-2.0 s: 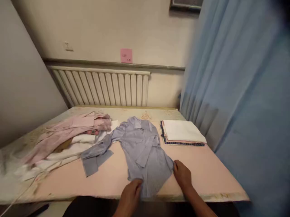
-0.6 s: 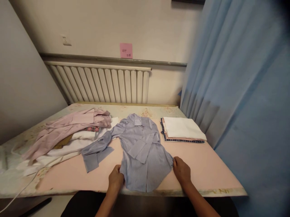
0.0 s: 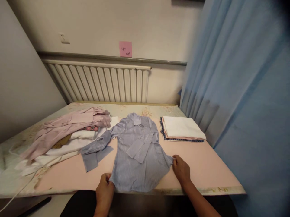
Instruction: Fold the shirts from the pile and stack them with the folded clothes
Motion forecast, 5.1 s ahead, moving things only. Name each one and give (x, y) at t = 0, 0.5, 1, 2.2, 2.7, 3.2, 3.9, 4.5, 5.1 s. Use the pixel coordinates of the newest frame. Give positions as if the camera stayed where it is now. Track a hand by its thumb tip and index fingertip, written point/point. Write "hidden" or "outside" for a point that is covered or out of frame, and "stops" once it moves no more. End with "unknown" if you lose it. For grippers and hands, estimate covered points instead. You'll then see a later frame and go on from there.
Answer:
light blue striped shirt: (138, 151) (139, 150) (138, 151) (134, 154) (133, 152) (134, 152) (132, 153) (135, 154) (134, 155)
left hand: (110, 181)/(112, 177) (112, 179)/(113, 177) (107, 180)/(108, 177) (109, 187)/(110, 186) unknown
right hand: (176, 160)/(173, 157) (175, 164)/(171, 156) (181, 157)/(177, 159) (149, 146)/(148, 148) (115, 140)/(115, 138) (116, 134)/(114, 134) (167, 154)/(167, 153) (175, 160)/(172, 159) (162, 171)/(158, 169)

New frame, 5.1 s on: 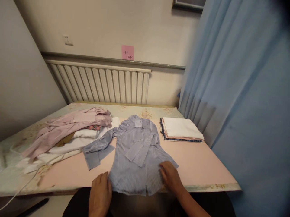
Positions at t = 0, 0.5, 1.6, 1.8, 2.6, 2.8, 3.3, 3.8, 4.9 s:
light blue striped shirt: (136, 153) (137, 154) (137, 153) (137, 153) (137, 148) (136, 146) (136, 145) hidden (137, 146)
left hand: (109, 180)/(110, 174) (134, 190)/(145, 178) (146, 183)/(147, 177) (139, 175)/(140, 171) (124, 148)/(126, 147) (122, 147)/(124, 147) stops
right hand: (163, 169)/(159, 166) (157, 192)/(148, 181) (145, 196)/(143, 190) (168, 169)/(165, 164) (164, 146)/(161, 146) (156, 138)/(153, 138) (138, 128)/(139, 127) unknown

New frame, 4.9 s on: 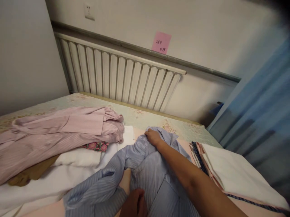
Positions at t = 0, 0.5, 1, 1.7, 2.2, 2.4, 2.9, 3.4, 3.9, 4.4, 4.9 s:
right hand: (148, 135)/(146, 136) (146, 130)/(144, 128) (139, 139)/(136, 137) (138, 133)/(136, 128) (142, 161)/(139, 152) (139, 161)/(137, 151) (137, 156)/(134, 147) (138, 143)/(135, 138) (129, 139)/(127, 135) (143, 132)/(141, 131) (144, 130)/(142, 129)

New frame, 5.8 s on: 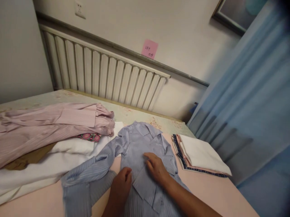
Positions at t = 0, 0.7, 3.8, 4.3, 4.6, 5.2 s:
right hand: (148, 162)/(143, 155) (168, 186)/(160, 178) (154, 127)/(154, 126) (153, 125)/(154, 126) (157, 129)/(156, 127) (161, 187)/(152, 180)

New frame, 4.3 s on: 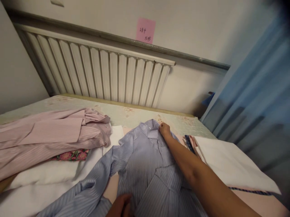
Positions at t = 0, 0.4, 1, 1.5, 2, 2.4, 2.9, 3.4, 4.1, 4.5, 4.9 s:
light blue striped shirt: (150, 180) (149, 177) (152, 187) (152, 187) (152, 187) (153, 189) (153, 192) (153, 185) outside (153, 205) (154, 189)
right hand: (158, 126)/(160, 126) (164, 131)/(161, 128) outside/(161, 212) outside outside outside/(151, 213) (240, 132)/(234, 130) outside outside (193, 186)/(179, 174) outside

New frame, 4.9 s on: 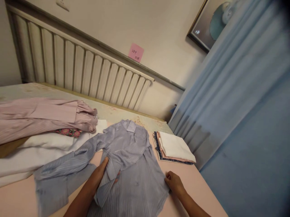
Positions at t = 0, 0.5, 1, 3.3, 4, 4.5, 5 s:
left hand: (110, 157)/(117, 164) (109, 157)/(115, 163) (110, 158)/(114, 163) (111, 164)/(111, 164) (106, 165)/(107, 164) (108, 164)/(108, 163) (107, 162)/(110, 158)
right hand: (168, 179)/(167, 179) (172, 178)/(170, 179) (156, 175)/(155, 167) (148, 131)/(146, 132) (130, 140)/(128, 140) (166, 163)/(164, 164) (169, 175)/(169, 178)

